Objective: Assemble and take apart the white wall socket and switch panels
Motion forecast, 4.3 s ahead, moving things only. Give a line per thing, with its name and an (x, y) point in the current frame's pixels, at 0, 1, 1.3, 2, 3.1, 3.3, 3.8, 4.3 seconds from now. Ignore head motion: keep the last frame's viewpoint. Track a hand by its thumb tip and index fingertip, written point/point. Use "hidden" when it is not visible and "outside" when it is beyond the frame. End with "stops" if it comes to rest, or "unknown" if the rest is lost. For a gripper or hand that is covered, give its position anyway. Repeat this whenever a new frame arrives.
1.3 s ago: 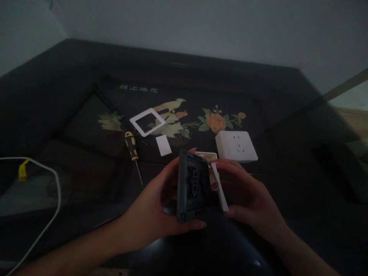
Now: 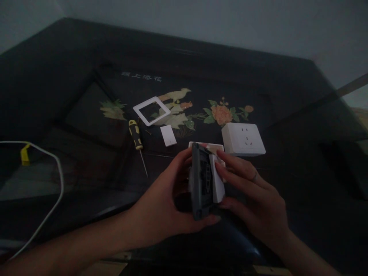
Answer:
dark grey switch base: (202, 181) (201, 182) (201, 185) (200, 185) (213, 218) (212, 215) (235, 174) (224, 174)
white switch rocker: (217, 179) (219, 182) (219, 185) (215, 184) (233, 207) (231, 204) (251, 176) (237, 177)
left hand: (223, 222)/(209, 149) (224, 222)/(200, 154) (225, 229)/(198, 155) (221, 229)/(194, 154) (211, 248)/(239, 181) (215, 248)/(234, 174) (176, 143)/(177, 126) (174, 145)/(169, 127)
right hand: (217, 201)/(216, 164) (209, 209)/(210, 166) (213, 206)/(211, 170) (211, 211)/(210, 169) (232, 200)/(220, 177) (229, 196)/(217, 176) (243, 172)/(238, 155) (227, 181)/(228, 157)

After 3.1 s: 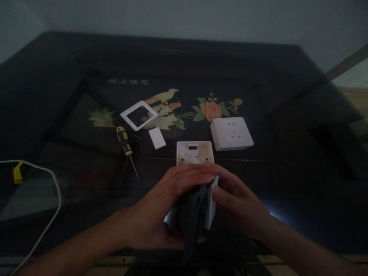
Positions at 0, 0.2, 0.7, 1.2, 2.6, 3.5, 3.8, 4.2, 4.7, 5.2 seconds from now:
dark grey switch base: (194, 215) (194, 212) (216, 169) (208, 170) (209, 165) (207, 183) (206, 182) (205, 180) (202, 173) (201, 176)
white switch rocker: (212, 202) (212, 200) (231, 170) (221, 172) (218, 176) (216, 197) (216, 195) (215, 189) (209, 174) (208, 177)
white switch rocker: (157, 138) (157, 138) (157, 138) (158, 140) (194, 192) (186, 197) (186, 191) (188, 186) (189, 174) (189, 175)
left hand: (199, 244)/(215, 177) (203, 243)/(210, 170) (162, 145)/(163, 128) (164, 146)/(157, 130) (185, 187)/(189, 189) (179, 183)/(181, 182) (177, 181)/(178, 182) (184, 178)/(174, 179) (191, 191)/(195, 169) (193, 193)/(195, 171)
right hand: (212, 196)/(200, 175) (210, 192)/(198, 173) (224, 167)/(218, 151) (211, 177)/(211, 153) (212, 183)/(214, 154) (211, 198)/(206, 171) (211, 195)/(207, 169) (209, 194)/(204, 168) (202, 182)/(202, 163) (203, 184)/(202, 164)

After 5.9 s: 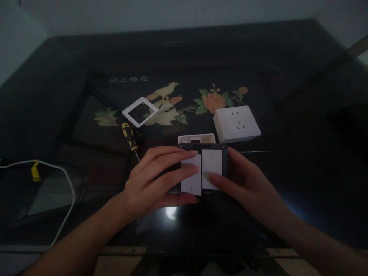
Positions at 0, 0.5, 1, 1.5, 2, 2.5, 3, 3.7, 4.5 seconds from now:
dark grey switch base: (203, 169) (202, 171) (204, 170) (203, 171) (204, 170) (203, 167) (199, 175) (194, 180) (199, 170)
white switch rocker: (212, 169) (213, 172) (212, 171) (211, 172) (212, 172) (212, 173) (208, 181) (204, 185) (209, 170)
white switch rocker: (191, 174) (189, 172) (191, 171) (191, 171) (191, 170) (191, 170) (186, 176) (183, 184) (190, 174)
left hand: (197, 196)/(195, 169) (193, 202)/(189, 169) (196, 194)/(193, 172) (196, 192)/(195, 171) (196, 187)/(197, 169) (196, 182)/(193, 159) (196, 182)/(193, 167) (189, 173)/(191, 163) (196, 195)/(194, 145)
right hand: (205, 175)/(203, 153) (206, 182)/(208, 156) (204, 183)/(207, 157) (204, 181)/(206, 156) (207, 179)/(207, 158) (206, 182)/(205, 157) (202, 192)/(196, 160) (198, 194)/(192, 168) (205, 179)/(202, 151)

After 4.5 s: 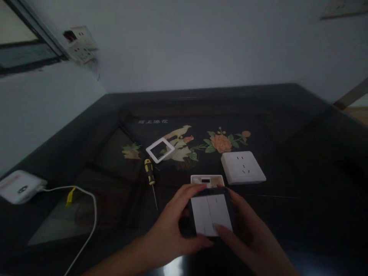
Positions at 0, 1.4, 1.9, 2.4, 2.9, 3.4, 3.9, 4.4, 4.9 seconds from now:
dark grey switch base: (210, 212) (133, 165) (135, 164) (128, 153) (134, 166) (142, 167) (139, 169) hidden hidden
white switch rocker: (220, 214) (135, 160) (138, 160) hidden hidden hidden hidden hidden hidden
white switch rocker: (202, 216) (127, 165) (132, 165) hidden hidden hidden hidden hidden hidden
white open mounting box: (207, 182) (208, 190) (181, 161) (177, 147) (178, 146) (178, 147) (176, 153) stops
yellow and black screwdriver: (151, 180) (151, 180) (151, 180) (151, 180) (151, 180) (151, 180) (151, 180) (151, 180) (159, 178)
white wall socket box: (243, 168) (243, 168) (243, 168) (243, 168) (243, 168) (243, 168) (243, 168) (242, 169) (245, 190)
left hand: (209, 241)/(207, 189) (136, 169)/(127, 155) (140, 169)/(132, 154) (122, 155)/(127, 150) (126, 156)/(132, 161) (130, 164)/(133, 161) (125, 165)/(126, 160) (149, 172)/(153, 160) (149, 179)/(162, 177)
right hand: (217, 223)/(213, 192) (217, 205)/(200, 181) (184, 172)/(179, 152) (180, 157)/(176, 145) (179, 159)/(176, 148) (177, 162)/(173, 153) (180, 168)/(172, 155) (244, 180)/(239, 159) (249, 204)/(239, 180)

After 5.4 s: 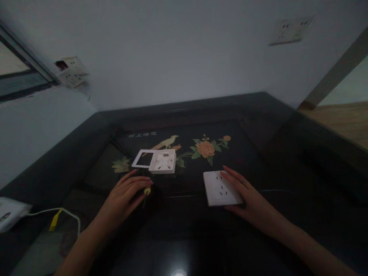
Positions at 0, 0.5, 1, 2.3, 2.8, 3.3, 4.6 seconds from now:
yellow and black screwdriver: (147, 192) (191, 211) (254, 171) hidden hidden hidden (226, 197)
white wall socket box: (222, 188) (216, 197) (222, 194) (216, 188) (215, 191) (209, 187) (191, 194)
left hand: (147, 193)/(152, 186) (196, 214)/(191, 206) (229, 230)/(237, 186) (221, 223)/(221, 168) (222, 220)/(219, 171) (208, 209)/(216, 170) (193, 190)/(192, 183)
right hand: (229, 203)/(219, 173) (228, 214)/(218, 190) (249, 181)/(239, 175) unknown

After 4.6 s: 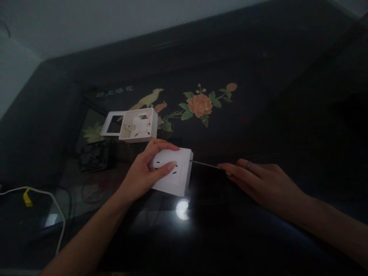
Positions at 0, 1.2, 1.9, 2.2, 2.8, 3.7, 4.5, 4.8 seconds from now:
yellow and black screwdriver: (221, 168) (222, 183) (227, 177) (226, 175) (220, 173) (201, 168) (233, 176) (254, 166)
white wall socket box: (172, 171) (188, 185) (191, 184) (192, 181) (192, 179) (193, 182) (195, 184) (189, 175)
left hand: (177, 162)/(177, 152) (188, 218)/(180, 146) (189, 203)/(190, 152) (189, 200)/(190, 153) (190, 198)/(190, 151) (190, 201)/(192, 151) (189, 202)/(194, 156) (190, 198)/(188, 148)
right hand: (234, 176)/(220, 167) (225, 183)/(212, 181) (233, 181)/(227, 184) (230, 179)/(222, 175) (228, 182)/(220, 172) (243, 176)/(219, 174) (260, 180)/(231, 170) (274, 176)/(252, 162)

